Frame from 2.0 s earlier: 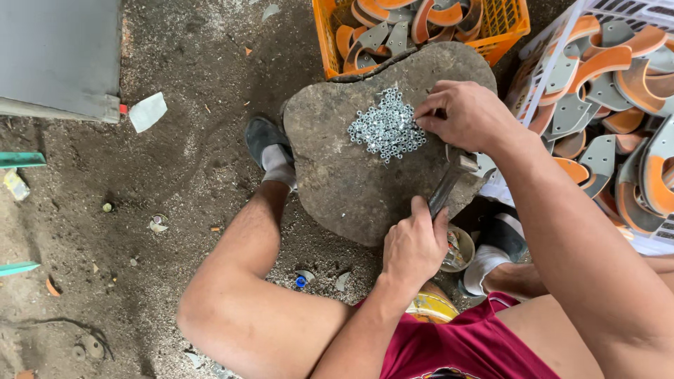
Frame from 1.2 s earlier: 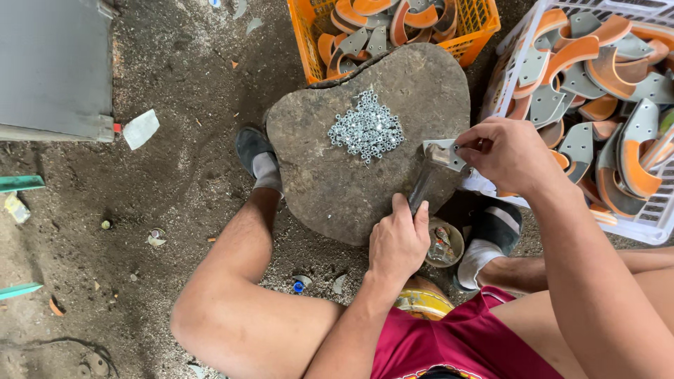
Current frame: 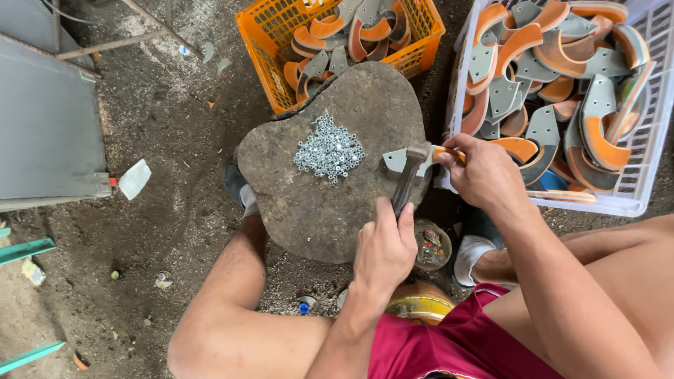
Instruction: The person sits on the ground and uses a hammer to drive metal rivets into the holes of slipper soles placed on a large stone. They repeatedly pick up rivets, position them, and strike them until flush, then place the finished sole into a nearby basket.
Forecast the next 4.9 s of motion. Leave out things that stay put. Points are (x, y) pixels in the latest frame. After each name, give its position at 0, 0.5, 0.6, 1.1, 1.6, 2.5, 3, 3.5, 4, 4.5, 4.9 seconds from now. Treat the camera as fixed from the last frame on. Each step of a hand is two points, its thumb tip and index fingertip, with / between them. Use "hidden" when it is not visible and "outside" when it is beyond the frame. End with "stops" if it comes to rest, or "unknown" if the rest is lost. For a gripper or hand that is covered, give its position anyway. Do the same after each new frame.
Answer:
hammer: (406, 179) (391, 178) (390, 180) (391, 186) (389, 187) (386, 187) (401, 191) (396, 185) (400, 230) (406, 195) (399, 189)
curved grey and orange sole piece: (434, 155) (434, 155) (433, 153) (417, 164) (414, 159) (426, 156) (430, 155) stops
left hand: (410, 204)/(392, 203) (398, 201)/(381, 203) (394, 207)/(379, 208) (392, 213)/(374, 212) (391, 213)/(375, 214) (390, 211)/(377, 213) (403, 215)/(388, 216) (399, 211)/(382, 210) (409, 228)/(395, 226) (405, 215)/(389, 215) (400, 215)/(384, 218)
right hand: (440, 156)/(447, 149) (439, 156)/(447, 148) (438, 155)/(447, 147) (361, 136)/(352, 129) (425, 169)/(416, 165) (432, 162)/(439, 154) (433, 159)/(439, 147) (434, 158)/(440, 146) (434, 159)/(438, 147) (433, 159)/(440, 147) (440, 157)/(446, 143)

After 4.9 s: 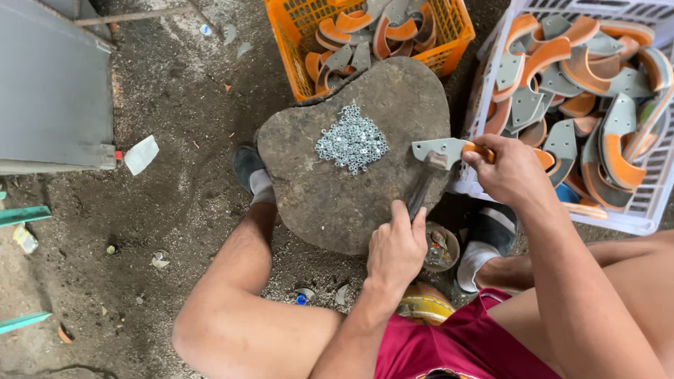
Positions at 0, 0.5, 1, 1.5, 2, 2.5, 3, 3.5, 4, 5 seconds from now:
hammer: (423, 184) (422, 183) (421, 185) (423, 184) (421, 184) (418, 182) (421, 171) (411, 167) (404, 190) (405, 190)
curved grey and orange sole piece: (463, 148) (443, 163) (443, 163) (443, 163) (443, 163) (466, 151) (476, 150) (471, 149) (484, 120) (398, 33)
curved grey and orange sole piece: hidden hidden hidden hidden hidden hidden hidden hidden (512, 159) (522, 148)
left hand: (423, 210)/(405, 212) (419, 211)/(403, 218) (420, 210)/(403, 218) (419, 209)/(401, 215) (418, 210)/(401, 216) (419, 208)/(400, 209) (424, 191)/(405, 188) (414, 189)/(399, 193) (409, 217)/(401, 223) (409, 212)/(403, 221)
right hand: (466, 155)/(473, 142) (426, 131)/(425, 123) (382, 138)/(380, 130) (428, 145)/(422, 138) (427, 141)/(424, 133) (454, 153)/(473, 154) (458, 151)/(477, 153) (460, 149)/(478, 152) (483, 124)/(481, 125) (522, 152)/(534, 135)

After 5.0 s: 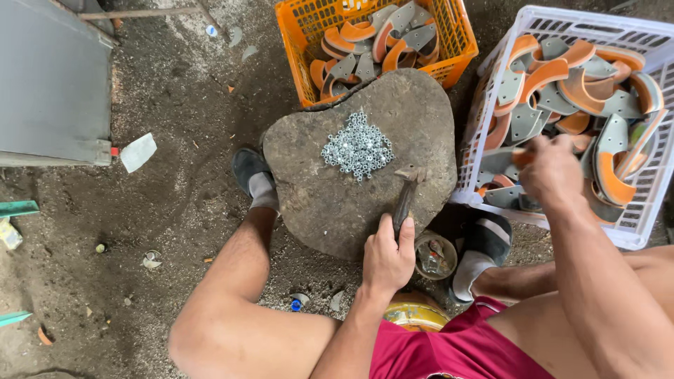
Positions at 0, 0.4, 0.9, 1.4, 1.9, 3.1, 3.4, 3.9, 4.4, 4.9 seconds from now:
hammer: (405, 198) (400, 190) (408, 190) (414, 186) (416, 189) (411, 185) (408, 186) (443, 189) (442, 193) (416, 187)
curved grey and orange sole piece: (516, 159) (508, 126) (458, 164) (448, 168) (448, 168) (448, 165) (456, 159) (470, 158) (468, 157) (458, 158)
left hand: (410, 220)/(403, 228) (407, 215)/(397, 221) (411, 214)/(392, 212) (415, 214)/(393, 211) (416, 215)/(397, 220) (413, 211)/(391, 210) (412, 211)/(391, 211) (434, 229)/(419, 222) (438, 227)/(422, 218) (420, 214)/(398, 210)
right hand: (516, 163)/(528, 147) (521, 143)/(524, 130) (471, 175)/(473, 161) (391, 148)/(389, 136) (395, 151)/(390, 143) (454, 160)/(444, 151) (463, 160)/(467, 152) stops

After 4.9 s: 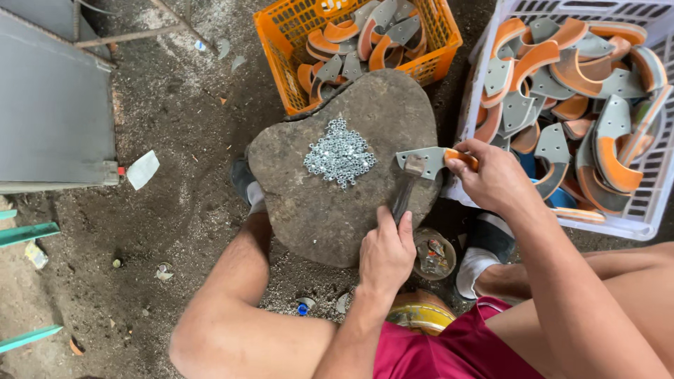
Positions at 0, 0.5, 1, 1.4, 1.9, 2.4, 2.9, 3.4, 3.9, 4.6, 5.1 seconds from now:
hammer: (405, 187) (411, 188) (410, 188) (409, 189) (409, 189) (408, 187) (427, 206) (427, 201) (427, 203) (411, 190) (409, 191)
curved grey and orange sole piece: (444, 157) (428, 160) (428, 160) (428, 160) (428, 160) (438, 157) (426, 157) (433, 155) (442, 154) (415, 163) (415, 163)
left hand: (409, 214)/(389, 211) (412, 213)/(396, 220) (412, 214)/(394, 218) (410, 212)/(392, 217) (409, 212)/(391, 217) (409, 213)/(391, 217) (415, 247)/(400, 240) (417, 236)/(400, 229) (417, 224)/(401, 225) (409, 217)/(394, 222) (407, 215)/(393, 223)
right hand: (450, 161)/(457, 150) (374, 142)/(368, 134) (390, 130)/(392, 122) (442, 177)/(438, 168) (443, 181)/(435, 169) (452, 160)/(459, 136) (451, 164)/(459, 151) (455, 161)/(455, 151) (453, 163)/(455, 146) (396, 138)/(389, 130) (378, 135)/(368, 131)

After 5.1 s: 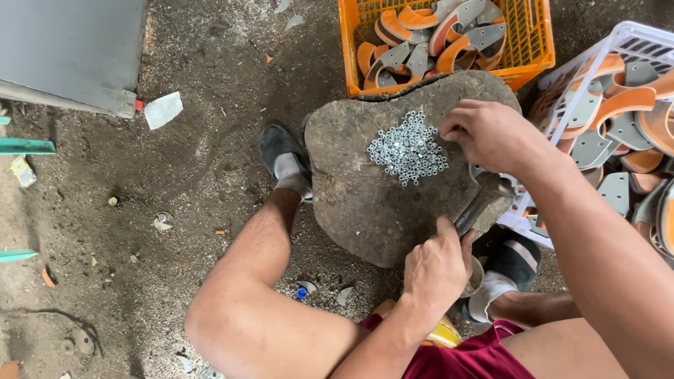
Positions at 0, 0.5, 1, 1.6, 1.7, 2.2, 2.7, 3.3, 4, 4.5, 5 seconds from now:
hammer: (476, 206) (476, 205) (478, 205) (474, 204) (474, 205) (503, 218) (489, 204) (440, 200) (452, 204) (460, 206) (463, 205)
curved grey and orange sole piece: (508, 183) (508, 183) (508, 183) (508, 183) (523, 179) (522, 181) (514, 179) (534, 122) (389, 17) stops
curved grey and orange sole piece: hidden hidden hidden hidden hidden hidden hidden hidden (554, 189) (527, 185) (510, 195)
left hand: (469, 231)/(447, 235) (468, 232)/(447, 237) (468, 232)/(446, 234) (468, 234)/(444, 233) (468, 233)/(444, 232) (493, 256)/(471, 241) (486, 241)/(466, 232) (451, 225)/(440, 226) (454, 233)/(440, 234) (458, 234)/(440, 233) (459, 233)/(437, 228)
right hand: (458, 139)/(448, 132) (451, 143)/(446, 135) (481, 166)/(480, 158) (502, 151)/(508, 143) (509, 174)/(527, 169) (504, 186)/(516, 184) (501, 182)/(519, 188) (561, 109)/(546, 111) (564, 163)/(601, 157) (526, 202)/(534, 187) (496, 161)/(492, 147)

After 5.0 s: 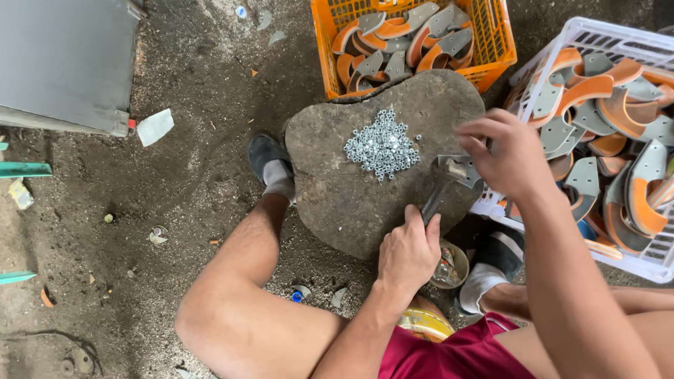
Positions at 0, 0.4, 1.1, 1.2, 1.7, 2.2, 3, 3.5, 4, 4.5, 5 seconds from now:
hammer: (438, 189) (436, 190) (435, 189) (435, 190) (490, 199) (480, 198) (436, 181) (436, 189) stops
curved grey and orange sole piece: (474, 174) (474, 174) (479, 169) (488, 168) (477, 163) (475, 165) (490, 165) (478, 172) (478, 172) (479, 165) (479, 166)
left hand: (436, 216)/(416, 214) (436, 216)/(416, 214) (435, 215)/(416, 218) (435, 215)/(416, 217) (475, 236)/(456, 226) (476, 231)/(456, 223) (438, 208)/(419, 206) (435, 214)/(414, 211) stops
right hand: (464, 145)/(459, 132) (439, 136)/(435, 128) (481, 172)/(476, 155) (486, 168)/(489, 144) (491, 175)/(492, 163) (496, 171)/(497, 160) (492, 167)/(493, 158) (416, 138)/(410, 128) (459, 153)/(460, 145) (479, 182)/(471, 170) (476, 181)/(469, 171)

